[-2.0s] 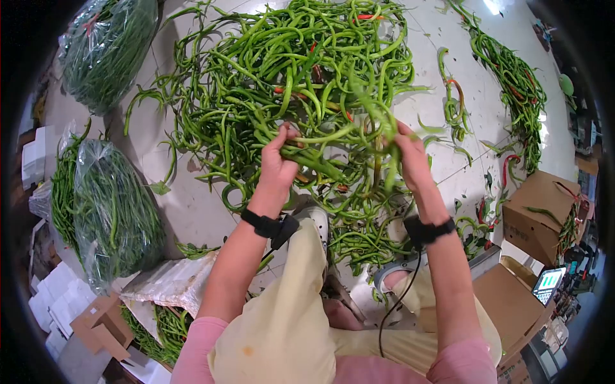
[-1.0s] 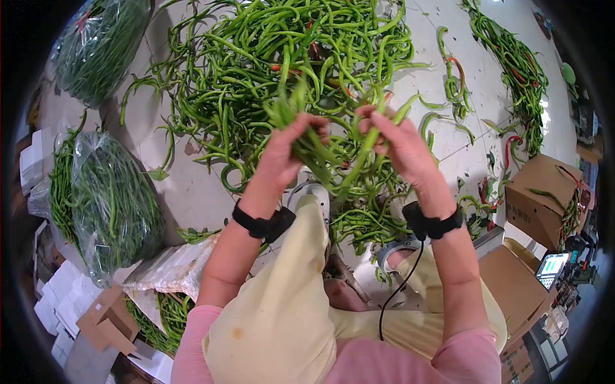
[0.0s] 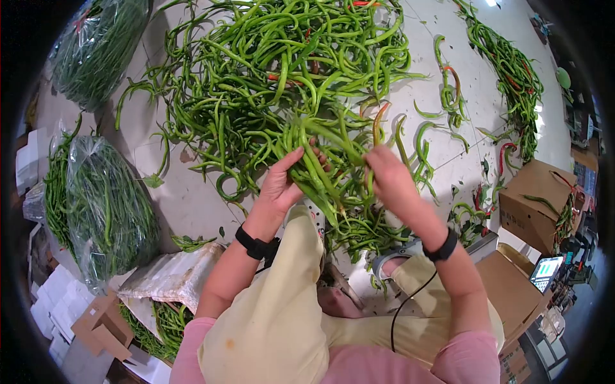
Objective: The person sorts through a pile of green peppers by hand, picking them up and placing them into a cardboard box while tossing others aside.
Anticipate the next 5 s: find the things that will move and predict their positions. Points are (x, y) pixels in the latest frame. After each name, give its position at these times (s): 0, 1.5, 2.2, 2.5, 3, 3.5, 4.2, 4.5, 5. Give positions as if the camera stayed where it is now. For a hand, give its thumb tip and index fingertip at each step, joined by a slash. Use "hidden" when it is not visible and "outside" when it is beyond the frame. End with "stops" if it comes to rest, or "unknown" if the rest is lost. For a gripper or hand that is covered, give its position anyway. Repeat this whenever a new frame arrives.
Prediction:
bunch of long green peppers: (309, 168) (274, 155) hidden hidden (521, 379) (503, 347) (496, 340) (496, 340) hidden
small handful of green peppers: hidden (470, 144) (546, 367) hidden (509, 372) (511, 349) hidden hidden hidden
left hand: (301, 149)/(314, 142) (267, 162)/(288, 128) unknown
right hand: (373, 173)/(369, 162) (485, 136)/(469, 118) unknown

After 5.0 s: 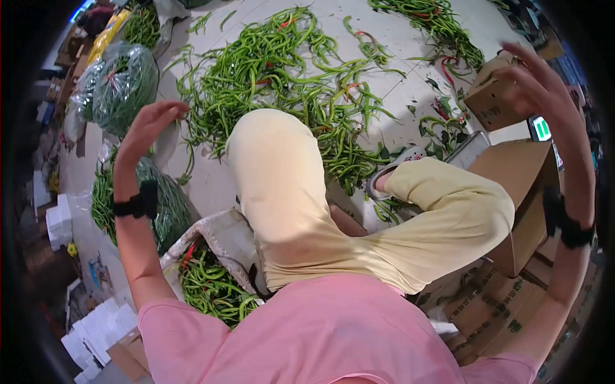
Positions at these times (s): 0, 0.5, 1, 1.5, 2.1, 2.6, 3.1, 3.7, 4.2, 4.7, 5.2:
bunch of long green peppers: hidden hidden (283, 86) (270, 92) (271, 99) (270, 84) (239, 106) (243, 117) (246, 122) (233, 121) (232, 117)
curved red and brown pepper: (251, 68) (251, 68) (251, 68) (254, 71) (260, 82) (285, 82) stops
left hand: (175, 110)/(184, 106) (278, 100)/(284, 98) (278, 97)/(285, 99) (278, 101)/(280, 99) (275, 95)/(279, 93) (275, 86)/(280, 86) (238, 102)/(243, 100) (237, 108)/(244, 102) (246, 113)/(250, 111) (229, 114)/(232, 112) (234, 111)/(238, 108)
right hand: (517, 72)/(502, 47) (292, 57)/(294, 57) (303, 95)/(303, 88) (313, 85)/(314, 79) (301, 95)/(302, 94) (334, 78)/(334, 73) (293, 82)/(286, 77) (282, 74)/(282, 75) (271, 93)/(277, 91) (352, 96)/(351, 95) (252, 78)/(255, 79)

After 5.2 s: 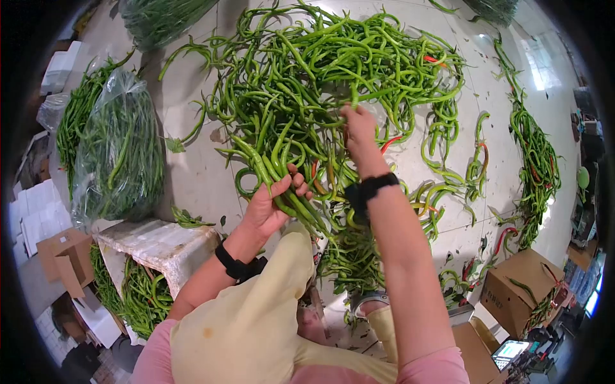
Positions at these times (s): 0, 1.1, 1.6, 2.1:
bunch of long green peppers: (277, 182) (281, 195) (295, 195) (294, 191)
single long green pepper: hidden (367, 101) (361, 157) (310, 179)
left hand: (286, 179)/(294, 168) (285, 189)/(293, 174) (306, 190)/(310, 174) (315, 197)/(321, 182)
right hand: (342, 105)/(343, 104) (373, 95)/(368, 93) (357, 183)/(351, 168) (332, 209)/(326, 206)

